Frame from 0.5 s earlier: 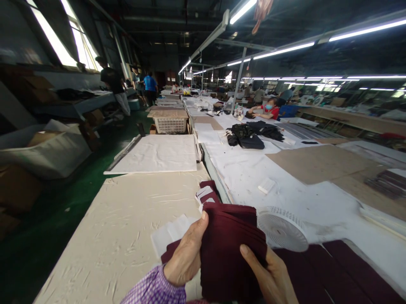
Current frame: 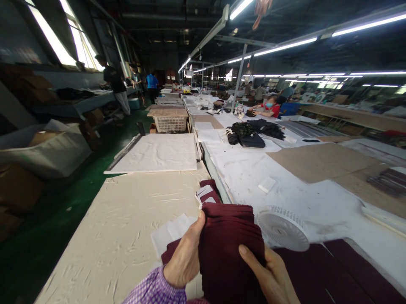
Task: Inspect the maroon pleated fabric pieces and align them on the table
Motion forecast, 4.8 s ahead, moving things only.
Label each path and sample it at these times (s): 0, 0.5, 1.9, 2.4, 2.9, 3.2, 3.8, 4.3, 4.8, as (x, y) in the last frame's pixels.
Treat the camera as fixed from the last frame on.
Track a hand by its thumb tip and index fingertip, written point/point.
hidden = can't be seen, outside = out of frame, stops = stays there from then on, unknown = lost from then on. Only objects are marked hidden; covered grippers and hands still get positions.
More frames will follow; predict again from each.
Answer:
stack of maroon fabric pieces: (230, 252) (228, 252) (223, 245) (226, 247) (226, 248) (224, 250) (221, 248) (219, 248) (217, 247)
left hand: (206, 210)/(230, 216) (222, 234)/(225, 225) (215, 227)/(217, 220) (221, 234)/(222, 220) (222, 235)/(223, 220) (221, 233)/(221, 220) (219, 233)/(219, 219) (218, 234)/(219, 220) (216, 231)/(216, 219)

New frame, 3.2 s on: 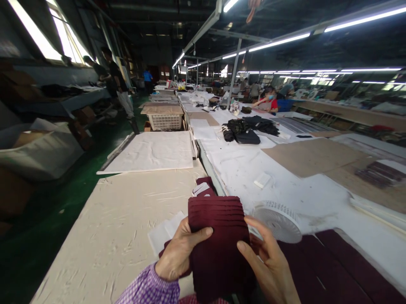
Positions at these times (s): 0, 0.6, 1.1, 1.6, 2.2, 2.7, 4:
stack of maroon fabric pieces: (219, 247) (215, 245) (214, 245) (212, 244) (211, 246) (213, 244) outside
left hand: (216, 230)/(215, 217) (213, 230)/(214, 216) (213, 231)/(213, 217) (210, 228)/(210, 216) (208, 230)/(209, 217) (210, 231)/(211, 218) (313, 281)/(305, 262)
right hand: (242, 239)/(244, 219) (239, 233)/(239, 214) (237, 231)/(235, 227) (235, 232)/(236, 229) (230, 234)/(234, 242) (232, 233)/(234, 242) outside

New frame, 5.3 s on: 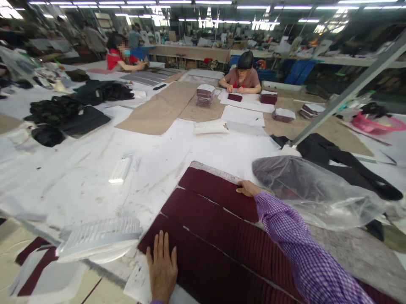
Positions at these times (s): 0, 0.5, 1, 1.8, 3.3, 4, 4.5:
right hand: (236, 190)/(238, 189) (236, 190)/(237, 188) (225, 190)/(226, 182) (237, 191)/(234, 185) (240, 191)/(242, 191) (236, 190)/(232, 184) (239, 190)/(242, 189)

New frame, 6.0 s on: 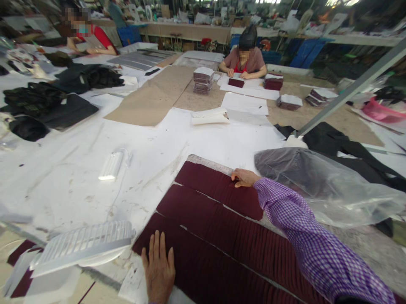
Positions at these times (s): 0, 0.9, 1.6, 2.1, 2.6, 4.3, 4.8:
stack of maroon fabric pieces: (243, 198) (245, 198) (245, 198) (247, 200) (243, 196) hidden (206, 196)
right hand: (234, 184)/(234, 180) (242, 187)/(246, 187) (243, 187)/(241, 183) (245, 195)/(244, 191) (216, 185)/(223, 174) unknown

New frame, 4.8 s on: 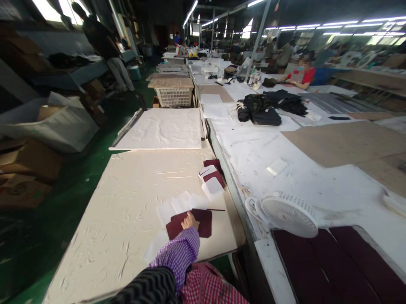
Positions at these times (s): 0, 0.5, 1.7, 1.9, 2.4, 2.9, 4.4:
stack of maroon fabric pieces: (201, 222) hidden (265, 292) (261, 262) (277, 260) (266, 257) outside

